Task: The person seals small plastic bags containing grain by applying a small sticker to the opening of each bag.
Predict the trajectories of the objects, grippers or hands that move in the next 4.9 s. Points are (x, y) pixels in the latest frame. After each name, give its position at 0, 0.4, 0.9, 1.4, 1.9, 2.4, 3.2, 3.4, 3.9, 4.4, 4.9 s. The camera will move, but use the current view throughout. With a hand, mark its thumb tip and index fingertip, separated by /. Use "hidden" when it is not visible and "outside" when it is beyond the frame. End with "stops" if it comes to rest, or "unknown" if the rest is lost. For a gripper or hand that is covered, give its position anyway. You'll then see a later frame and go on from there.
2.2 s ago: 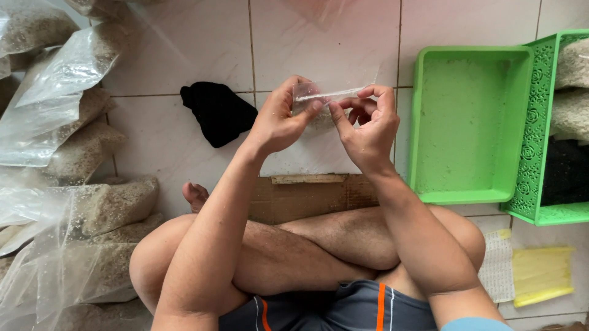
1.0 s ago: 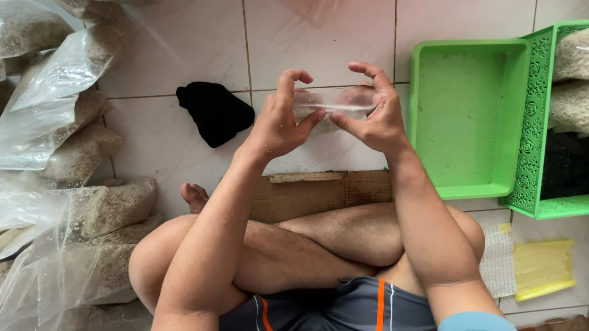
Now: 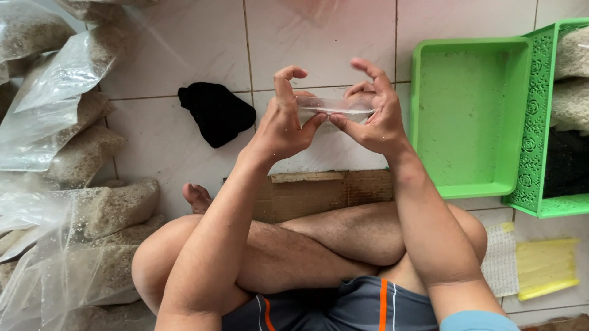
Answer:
small clear bag of grain: (335, 112) (337, 114) (336, 120) (334, 123) (335, 125) (336, 125) (341, 125) (342, 126) (340, 127) (339, 127) (340, 135)
left hand: (321, 116)/(302, 76) (320, 115)/(305, 80) (319, 121)/(323, 97) (322, 122)/(325, 102) (323, 120)/(326, 110) (324, 120)/(326, 110) (324, 122)/(325, 108) (325, 122)/(324, 106) (320, 116)/(333, 111) (331, 115)/(332, 98) (345, 112)/(306, 95)
right hand: (326, 119)/(353, 61) (333, 121)/(350, 73) (345, 120)/(351, 101) (339, 121)/(339, 119) (342, 120)/(341, 120) (345, 124)/(343, 121) (359, 124)/(364, 131) (361, 128)/(363, 128) (355, 125)/(355, 124) (349, 128)/(347, 126) (349, 132)/(354, 130)

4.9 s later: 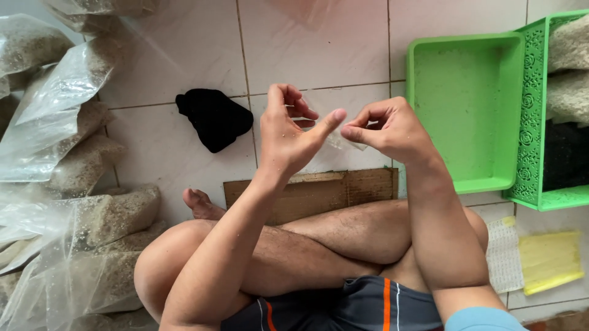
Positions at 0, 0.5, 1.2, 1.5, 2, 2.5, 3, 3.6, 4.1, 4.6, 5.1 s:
small clear bag of grain: (335, 136) (336, 126) (332, 122) (329, 126) (337, 116) (341, 119) (341, 119) (346, 122) (342, 121) (343, 121) (348, 119)
left hand: (338, 114)/(299, 98) (322, 125)/(302, 90) (320, 125)/(301, 88) (319, 138)/(315, 97) (317, 107)/(311, 106) (330, 116)/(328, 121) (330, 115)/(329, 118) (331, 123)/(328, 121) (326, 112)/(319, 110) (329, 116)/(327, 116) (329, 120)/(326, 110)
right hand: (344, 133)/(349, 131) (351, 120)/(351, 122) (353, 115)/(352, 120) (338, 136)/(344, 115) (361, 111)/(362, 90) (351, 120)/(350, 101) (352, 122)/(353, 112) (360, 120)/(378, 115) (368, 115)/(369, 118) (358, 122)/(362, 121) (357, 119)/(366, 101)

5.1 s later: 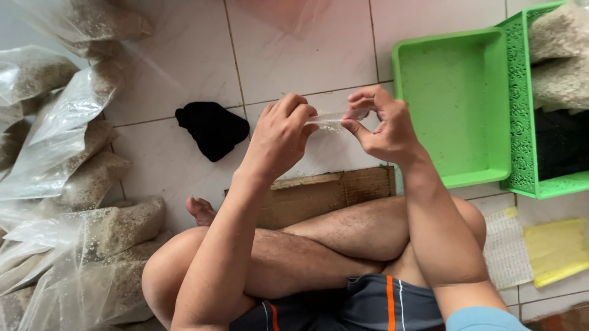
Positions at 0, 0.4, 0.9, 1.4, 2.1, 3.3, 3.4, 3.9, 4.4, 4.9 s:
small clear bag of grain: (330, 120) (321, 123) (471, 106) outside outside (587, 75) stops
small clear bag of grain: (99, 21) (99, 21) (99, 21) (99, 21) (99, 21) (99, 21) (99, 21) (99, 21) (39, 118) (64, 141)
left hand: (315, 124)/(312, 115) (306, 137)/(299, 95) (281, 158)/(263, 130) (283, 158)/(265, 132) (287, 163)/(271, 133) (279, 170)/(279, 136) (276, 169)/(282, 142) (266, 143)/(248, 129) (77, 100)/(69, 92) (39, 71)/(70, 74)
right hand: (342, 122)/(347, 104) (342, 125)/(343, 109) (551, 98)/(542, 100) outside outside outside (510, 106)/(537, 87) (373, 155)/(377, 139) (368, 161)/(371, 148) (365, 166)/(369, 151)

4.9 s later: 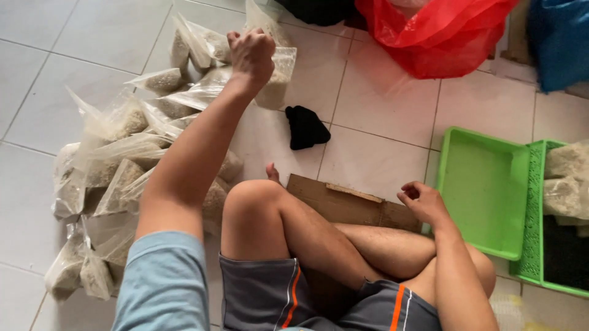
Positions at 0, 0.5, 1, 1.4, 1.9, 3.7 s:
small clear bag of grain: (275, 76) (351, 141) (350, 159) (355, 164) (365, 151) (330, 169)
black cloth: (306, 128) (306, 128) (306, 128) (302, 117) (440, 103) (366, 153)
left hand: (257, 53)/(269, 61) (340, 132)/(342, 137) (357, 146)/(359, 143) (354, 144)/(354, 143) (359, 142)/(361, 143) (362, 122)/(366, 129)
right hand: (401, 197)/(405, 190) (398, 188)/(404, 179) (349, 107)/(342, 93) (307, 103)/(311, 104) (461, 111)/(460, 113) (353, 177)/(357, 153)

